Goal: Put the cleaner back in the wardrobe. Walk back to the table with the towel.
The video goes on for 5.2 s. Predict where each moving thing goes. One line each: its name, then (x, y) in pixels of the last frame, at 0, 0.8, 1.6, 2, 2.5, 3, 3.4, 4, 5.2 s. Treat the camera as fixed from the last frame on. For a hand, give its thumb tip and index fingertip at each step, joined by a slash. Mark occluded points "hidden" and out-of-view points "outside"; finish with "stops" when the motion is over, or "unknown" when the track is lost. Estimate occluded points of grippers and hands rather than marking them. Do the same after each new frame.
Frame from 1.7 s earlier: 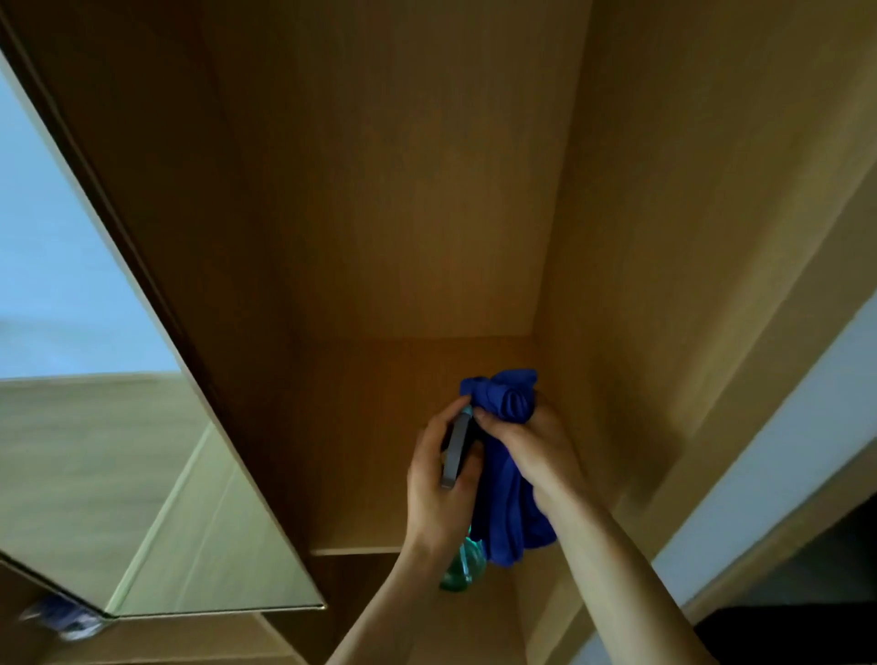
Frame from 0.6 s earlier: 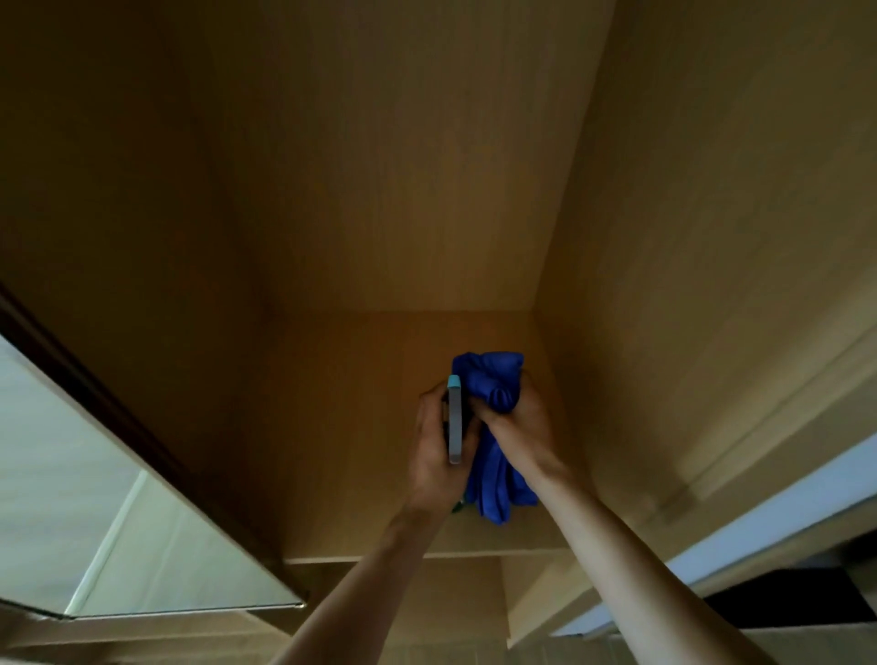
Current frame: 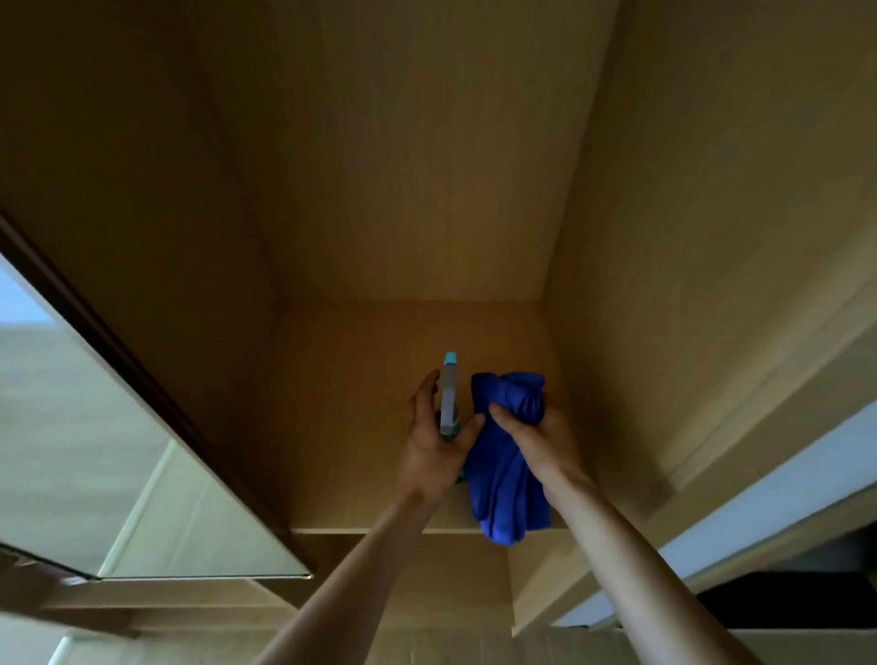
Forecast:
green spray bottle: (449, 411) (446, 431) (446, 431) hidden hidden hidden hidden hidden hidden
blue folded towel: (506, 458) (511, 518) outside hidden hidden hidden hidden hidden hidden
left hand: (480, 415)/(438, 372) (492, 469)/(489, 450) outside unknown
right hand: (489, 400)/(501, 394) (520, 448)/(518, 450) outside unknown

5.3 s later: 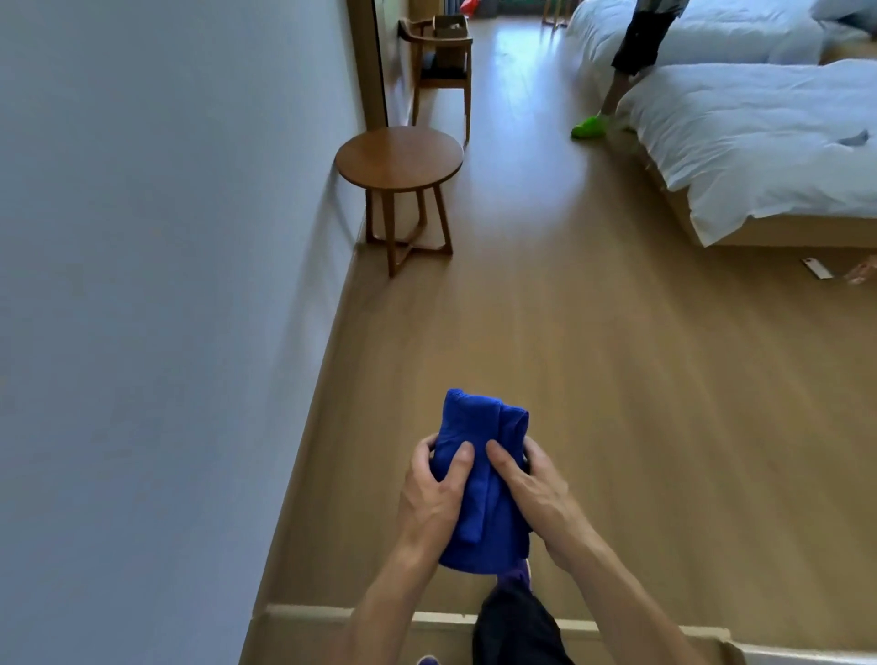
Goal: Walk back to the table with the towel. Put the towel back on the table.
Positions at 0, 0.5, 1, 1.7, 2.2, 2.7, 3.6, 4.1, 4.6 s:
blue folded towel: (484, 481) (531, 315) (557, 246) (528, 165) (524, 125) (503, 109) (440, 92) (446, 96) (439, 122)
left hand: (469, 439)/(453, 435) (517, 290)/(502, 296) (546, 224)/(535, 232) (521, 146)/(509, 162) (515, 108)/(504, 122) (493, 99)/(487, 107) (432, 85)/(426, 97) (438, 91)/(432, 101) (432, 121)/(425, 125)
right hand: (488, 438)/(484, 437) (538, 280)/(531, 286) (565, 219)/(558, 224) (533, 146)/(530, 151) (525, 107)/(521, 115) (503, 95)/(500, 100) (436, 80)/(433, 85) (441, 87)/(436, 94) (434, 115)/(429, 122)

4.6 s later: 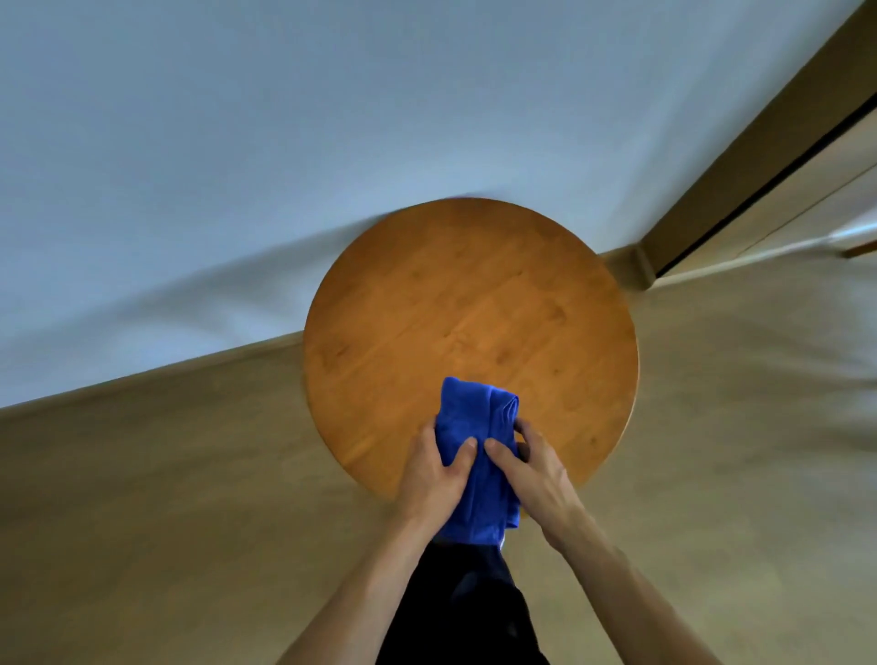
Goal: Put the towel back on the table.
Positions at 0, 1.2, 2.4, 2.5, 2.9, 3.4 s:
blue folded towel: (478, 461) (454, 404) (450, 400) (453, 391) (454, 374) (456, 377)
left hand: (470, 435)/(453, 415) (448, 412)/(440, 384) (418, 376)/(398, 368) (419, 370)/(394, 357) (433, 378)/(429, 341) (447, 386)/(422, 348)
right hand: (487, 437)/(498, 415) (465, 397)/(465, 375) (486, 370)/(484, 364) (491, 360)/(492, 355) (461, 371)/(464, 338) (467, 380)/(492, 342)

